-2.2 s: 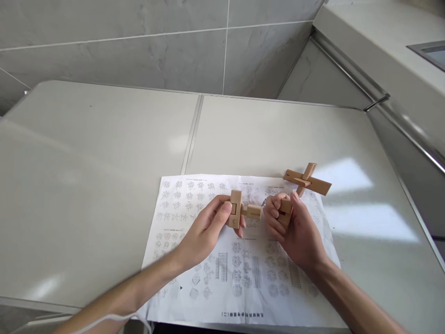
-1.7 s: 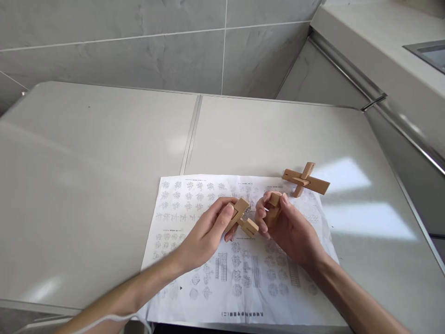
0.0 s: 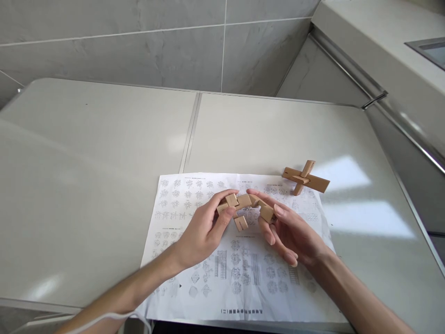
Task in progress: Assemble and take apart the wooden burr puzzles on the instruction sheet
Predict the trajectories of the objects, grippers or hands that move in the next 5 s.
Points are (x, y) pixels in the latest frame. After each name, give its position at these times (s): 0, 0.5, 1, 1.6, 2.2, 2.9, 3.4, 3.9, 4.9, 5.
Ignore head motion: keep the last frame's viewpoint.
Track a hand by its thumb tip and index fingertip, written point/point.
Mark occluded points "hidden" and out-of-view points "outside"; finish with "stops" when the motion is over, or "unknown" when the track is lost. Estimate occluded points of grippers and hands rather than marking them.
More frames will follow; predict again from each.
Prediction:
small wooden block burr puzzle: (236, 207) (236, 209) (238, 209) (241, 215) (241, 214) (243, 220) (246, 224) (246, 233) (277, 181) (279, 180)
notched wooden block piece: (261, 208) (269, 207) (263, 206) (264, 215) (257, 221) (256, 222) (251, 233) (252, 238) hidden hidden
left hand: (235, 207)/(239, 194) (236, 209)/(240, 194) (240, 213)/(242, 198) (240, 216)/(244, 202) (241, 219)/(242, 196) (252, 242)/(251, 202) (256, 246)/(257, 207) (256, 259)/(259, 212) (229, 201)/(243, 190) (229, 202)/(243, 191)
right hand: (271, 205)/(247, 191) (285, 211)/(253, 194) (263, 222)/(254, 199) (269, 212)/(248, 202) (260, 232)/(246, 207) (258, 232)/(244, 208) (250, 242)/(240, 210) (256, 221)/(261, 243) (284, 183)/(276, 193) (287, 182)/(280, 192)

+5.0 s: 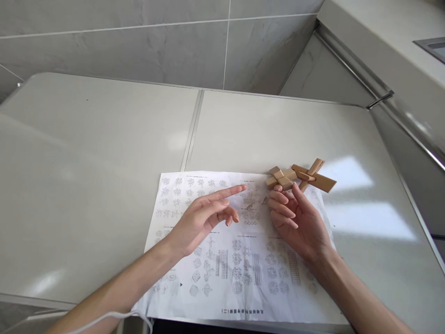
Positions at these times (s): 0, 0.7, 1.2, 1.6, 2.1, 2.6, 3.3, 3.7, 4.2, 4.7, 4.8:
flat notched wooden slat marked 1: (314, 178) (314, 178) (314, 178) (314, 178) (314, 178) (314, 178) (314, 178) (314, 178) (314, 178) (309, 169) (305, 168)
left hand: (231, 200)/(246, 189) (232, 203)/(247, 198) (234, 205)/(242, 214) (227, 195)/(215, 215) (226, 194)/(208, 212) (225, 192)/(207, 210) (224, 189)/(204, 207) (223, 187)/(203, 205) (218, 184)/(200, 203) (220, 182)/(199, 199) (221, 181)/(199, 199)
right hand: (290, 182)/(283, 191) (271, 195)/(270, 206) (268, 197)/(267, 208) (267, 196)/(266, 208) (267, 194)/(267, 207) (267, 194)/(265, 203) (300, 183)/(303, 208) (334, 171)/(315, 203) (332, 167)/(320, 197) (321, 171)/(319, 198) (321, 171)/(320, 198)

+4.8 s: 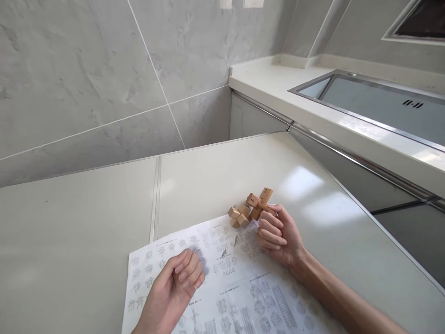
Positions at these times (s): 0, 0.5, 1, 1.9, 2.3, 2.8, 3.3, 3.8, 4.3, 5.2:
flat notched wooden slat marked 1: (260, 205) (252, 235) (229, 293) (223, 288) (211, 294) (222, 302) (220, 299) (219, 300) (199, 276) (175, 248)
flat notched wooden slat marked 2: (262, 203) (249, 230) (230, 289) (214, 293) (215, 275) (216, 285) (215, 283) (212, 287) (208, 298) (213, 282)
flat wooden slat with slot: (264, 207) (252, 233) (224, 307) (206, 287) (213, 281) (219, 283) (219, 281) (219, 282) (214, 286) (220, 284)
left hand: (189, 252)/(174, 277) (193, 258)/(187, 288) outside/(220, 253) outside/(213, 254) (223, 301)/(206, 257) (228, 302)/(217, 262) (235, 310)/(217, 257) outside/(194, 241) unknown
right hand: (269, 206)/(282, 228) (243, 254)/(263, 278) (235, 310)/(243, 315) (229, 291)/(232, 300) (234, 264)/(225, 265) (228, 274)/(234, 286) (229, 275)/(231, 276) (231, 279)/(230, 281) (231, 290)/(225, 295) (233, 279)/(230, 286)

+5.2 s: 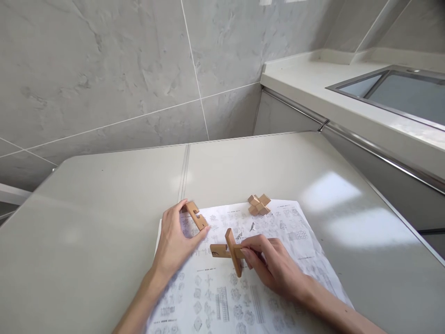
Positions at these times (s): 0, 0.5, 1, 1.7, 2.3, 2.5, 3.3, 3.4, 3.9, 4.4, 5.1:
flat wooden slat with slot: (234, 252) (235, 251) (235, 253) (232, 257) (245, 248) (246, 246) (249, 250) (249, 252) (252, 253) (253, 257) (255, 252)
left hand: (206, 225)/(186, 201) (202, 226)/(199, 204) (209, 233)/(216, 224) (222, 244)/(223, 252) (218, 236)/(222, 242) (218, 235)/(220, 240) (219, 241)/(226, 243) (219, 241)/(227, 243) (220, 240)/(225, 243) (219, 241)/(222, 240) (219, 240)/(222, 240)
right hand: (247, 249)/(244, 254) (248, 247)/(245, 251) (247, 247)/(245, 250) (247, 261)/(229, 248) (246, 250)/(241, 244) (246, 247)/(241, 242) (248, 249)/(243, 244) (249, 251)/(243, 245) (252, 256)/(248, 246) (254, 259)/(251, 250) (253, 248)/(249, 249)

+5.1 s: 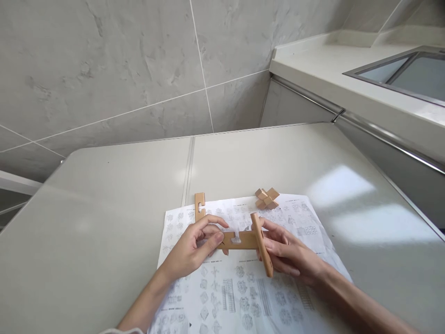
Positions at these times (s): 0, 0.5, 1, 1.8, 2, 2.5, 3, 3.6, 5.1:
flat notched wooden slat marked 1: (200, 208) (200, 208) (200, 208) (200, 208) (200, 208) (201, 219) (204, 231) hidden hidden
flat notched wooden slat marked 2: (236, 240) (234, 228) (227, 223) (230, 229) (229, 229) (224, 230) (215, 230) hidden hidden
flat wooden slat with slot: (262, 245) (272, 227) (255, 231) (252, 231) (250, 233) (235, 240) (228, 254) (220, 269) (195, 237)
left hand: (224, 232)/(227, 232) (220, 227)/(223, 224) (222, 230)/(223, 227) (226, 238)/(230, 228) (228, 238)/(231, 231) (217, 222)/(211, 202) (220, 231)/(216, 209) (233, 256)/(229, 222) (209, 231)/(203, 204)
right hand: (261, 241)/(255, 242) (268, 222)/(260, 217) (255, 228)/(249, 229) (255, 229)/(247, 222) (254, 231)/(248, 226) (245, 241)/(240, 234) (244, 248)/(232, 239) (244, 245)/(232, 237) (262, 227)/(253, 230)

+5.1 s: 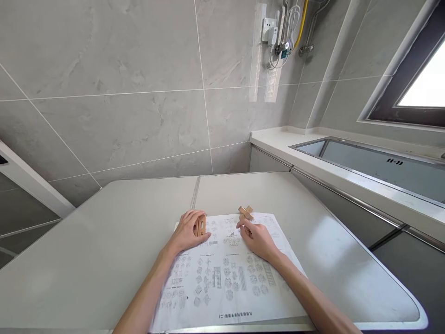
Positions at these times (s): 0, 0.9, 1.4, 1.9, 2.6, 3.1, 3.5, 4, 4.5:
small wooden block burr puzzle: (245, 213) (245, 214) (228, 226) (225, 233) (226, 235) (223, 231) (219, 227) (223, 229) (227, 235)
left hand: (208, 234)/(207, 215) (209, 234)/(207, 216) (228, 241)/(223, 219) (231, 247)/(230, 226) (232, 253)/(227, 232) (230, 243)/(225, 227) (228, 237)/(223, 224) (230, 241)/(224, 221) (234, 250)/(229, 227)
right hand: (243, 228)/(238, 232) (243, 217)/(243, 219) (234, 229)/(234, 225) (228, 240)/(226, 248) (229, 243)/(226, 240) (230, 241)/(226, 227) (231, 234)/(229, 231) (235, 235)/(230, 231) (233, 238)/(226, 231)

